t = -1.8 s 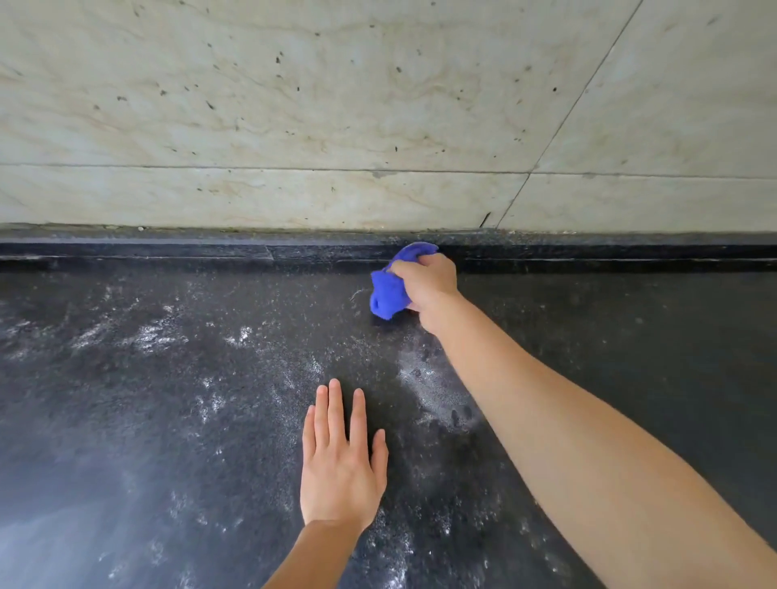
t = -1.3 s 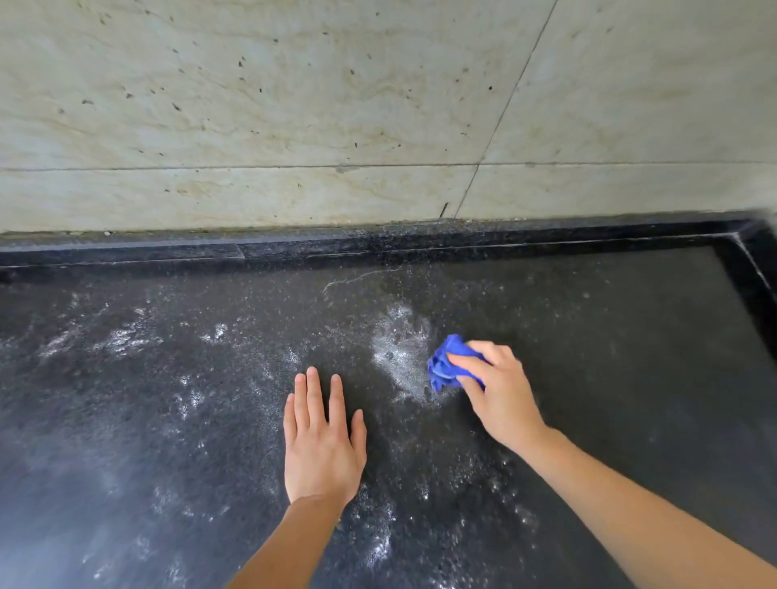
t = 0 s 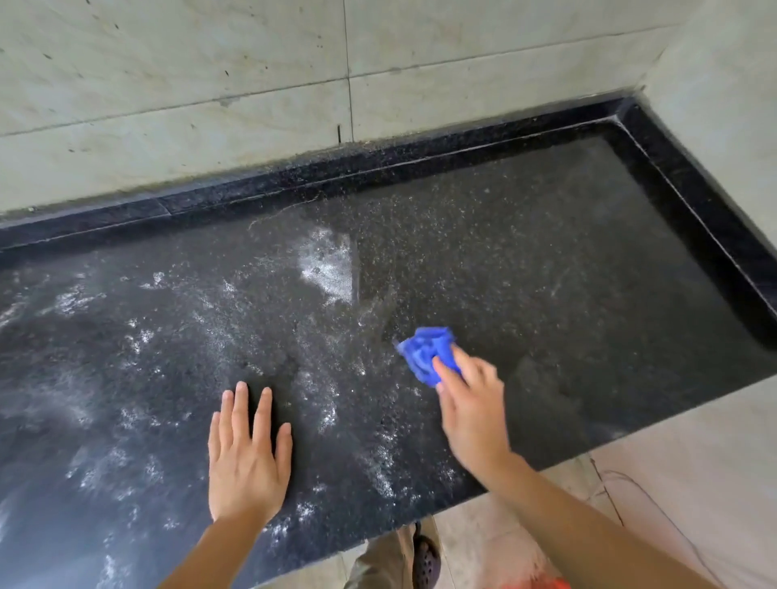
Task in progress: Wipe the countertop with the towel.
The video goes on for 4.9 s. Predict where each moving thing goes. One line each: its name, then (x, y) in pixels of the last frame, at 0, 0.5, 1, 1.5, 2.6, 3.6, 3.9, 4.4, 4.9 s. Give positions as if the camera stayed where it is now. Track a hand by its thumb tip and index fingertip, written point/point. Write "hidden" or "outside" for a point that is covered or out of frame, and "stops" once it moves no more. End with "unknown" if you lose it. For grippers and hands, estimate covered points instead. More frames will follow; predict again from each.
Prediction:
blue towel: (429, 355) (536, 332) (590, 357) (399, 455) (380, 386) (377, 308) (339, 296) (387, 240) (241, 327)
left hand: (281, 424)/(260, 400) (282, 425)/(260, 396) (282, 427)/(258, 397) (281, 427)/(260, 394) (228, 442)/(210, 410) (230, 441)/(213, 414) (230, 442)/(214, 413) (177, 385)/(172, 373) (171, 370)/(154, 357)
right hand: (444, 385)/(437, 366) (549, 347)/(554, 331) (603, 369)/(608, 348) (418, 480)/(412, 449) (372, 415)/(388, 390) (387, 308)/(378, 281) (349, 325)/(347, 299) (392, 245)/(395, 233) (259, 316)/(240, 297)

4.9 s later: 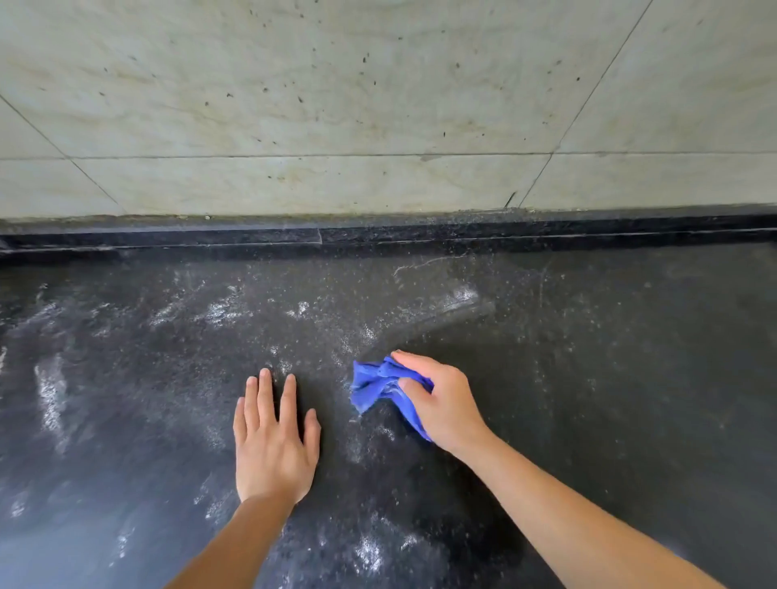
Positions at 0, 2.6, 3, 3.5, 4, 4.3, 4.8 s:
blue towel: (388, 387) (280, 243) (402, 255) (381, 246) (294, 294) (328, 381) (334, 414)
left hand: (306, 411)/(285, 387) (240, 362)/(216, 353) (240, 366)/(217, 352) (239, 367)/(217, 352) (239, 370)/(216, 350) (237, 369)/(219, 352) (226, 399)/(212, 381)
right hand: (408, 380)/(392, 354) (288, 222)/(304, 237) (388, 274)/(410, 250) (387, 260)/(396, 255) (322, 300)/(301, 286) (356, 360)/(312, 356) (361, 412)/(334, 398)

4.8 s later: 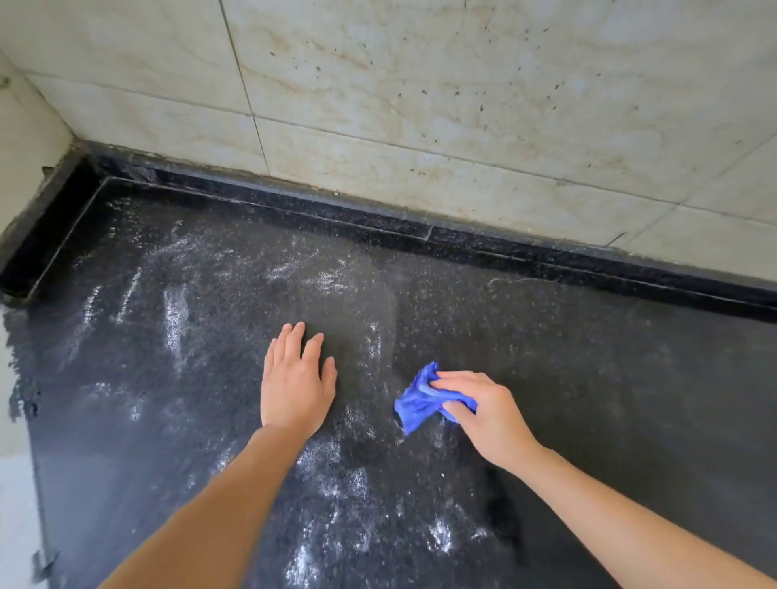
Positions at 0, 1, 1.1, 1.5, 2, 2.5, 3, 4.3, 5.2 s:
blue towel: (427, 398) (477, 441) (394, 479) (543, 492) (403, 550) (340, 582) (329, 544) (346, 400) (239, 368)
left hand: (325, 362)/(312, 343) (288, 489)/(260, 452) (287, 490)/(261, 453) (285, 490)/(260, 452) (245, 514)/(228, 475) (193, 552)/(178, 500) (186, 551)/(179, 501) (196, 446)/(174, 412) (193, 443)/(177, 422)
right hand: (452, 403)/(431, 383) (492, 475)/(491, 443) (411, 512)/(408, 473) (556, 504)/(558, 474) (436, 559)/(421, 512) outside/(355, 585) outside/(347, 549) (357, 422)/(361, 393) (260, 371)/(244, 347)

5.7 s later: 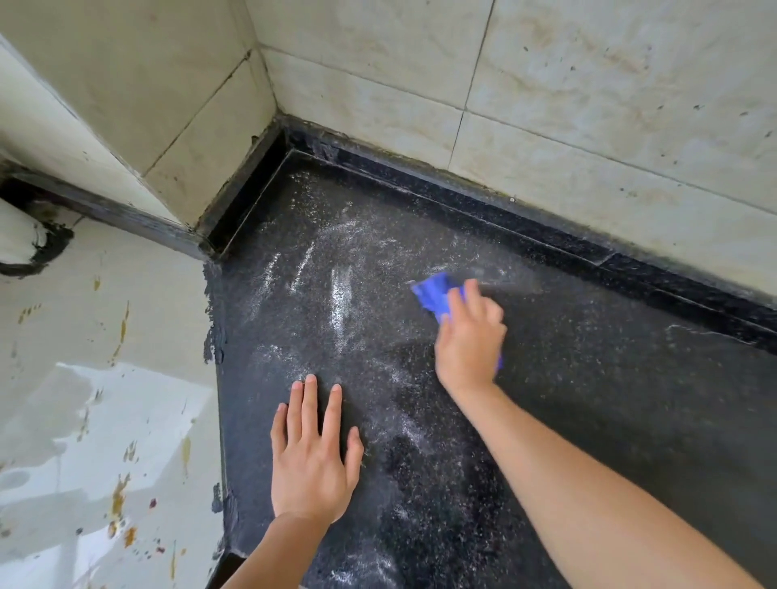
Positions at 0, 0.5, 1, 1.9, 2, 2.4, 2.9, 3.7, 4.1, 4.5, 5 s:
blue towel: (442, 298) (585, 275) (531, 283) (420, 188) (409, 178) (463, 232) (486, 228) (475, 214) (595, 269) (394, 344) (409, 280)
left hand: (351, 425)/(331, 396) (356, 324)/(332, 300) (354, 326)/(330, 304) (354, 319)/(331, 306) (354, 317)/(331, 307) (355, 328)/(333, 307) (354, 327)/(333, 306) (353, 326)/(332, 305) (354, 324)/(331, 300) (297, 392)/(279, 375) (280, 435)/(254, 406)
right hand: (447, 321)/(452, 304) (568, 294)/(586, 286) (548, 288)/(542, 268) unknown

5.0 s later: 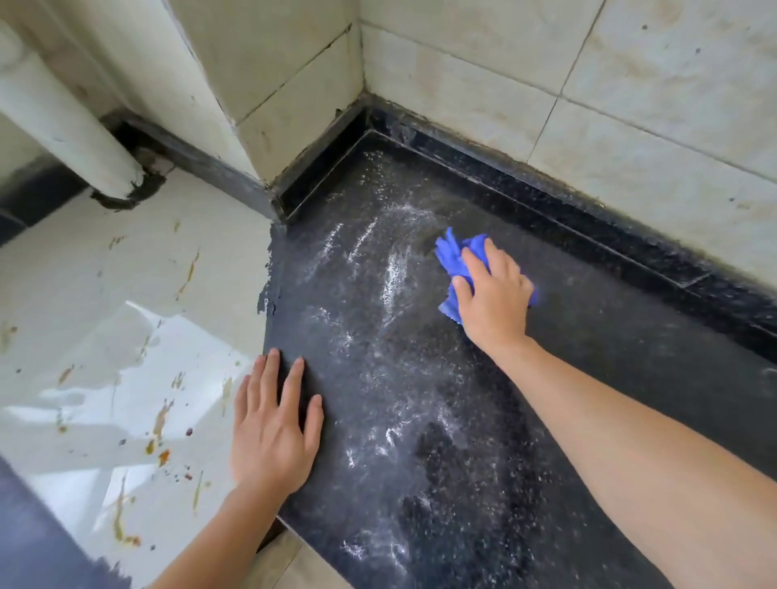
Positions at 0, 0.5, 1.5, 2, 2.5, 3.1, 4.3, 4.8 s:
blue towel: (466, 268) (506, 327) (382, 444) (319, 365) (307, 334) (317, 271) (332, 202) (398, 159)
left hand: (314, 395)/(294, 364) (313, 398)/(294, 368) (246, 448)/(245, 411) (246, 447)/(246, 411) (247, 443)/(246, 417) (294, 327)/(281, 312) stops
right hand: (460, 279)/(467, 256) (498, 341)/(509, 319) (409, 464)/(407, 416) (342, 370)/(330, 336) (318, 354)/(308, 320) (330, 284)/(317, 259) (335, 224)/(329, 198) (386, 179)/(398, 155)

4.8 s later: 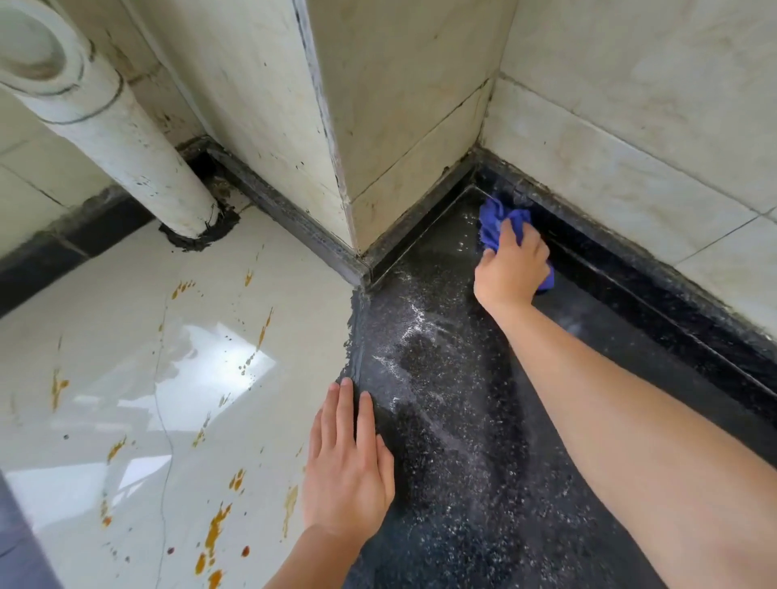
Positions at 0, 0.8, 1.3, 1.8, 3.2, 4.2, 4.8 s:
blue towel: (506, 231) (415, 263) (481, 192) (369, 272) (440, 251) (424, 440) outside
left hand: (373, 438)/(355, 404) (372, 441)/(356, 405) (376, 440)/(358, 405) (371, 441)/(356, 405) (376, 436)/(358, 400) outside outside
right hand: (488, 253)/(505, 225) (418, 289)/(412, 254) (482, 168)/(483, 171) (355, 271)/(380, 274) (425, 266)/(427, 241) (433, 421)/(404, 408) (422, 577)/(381, 526)

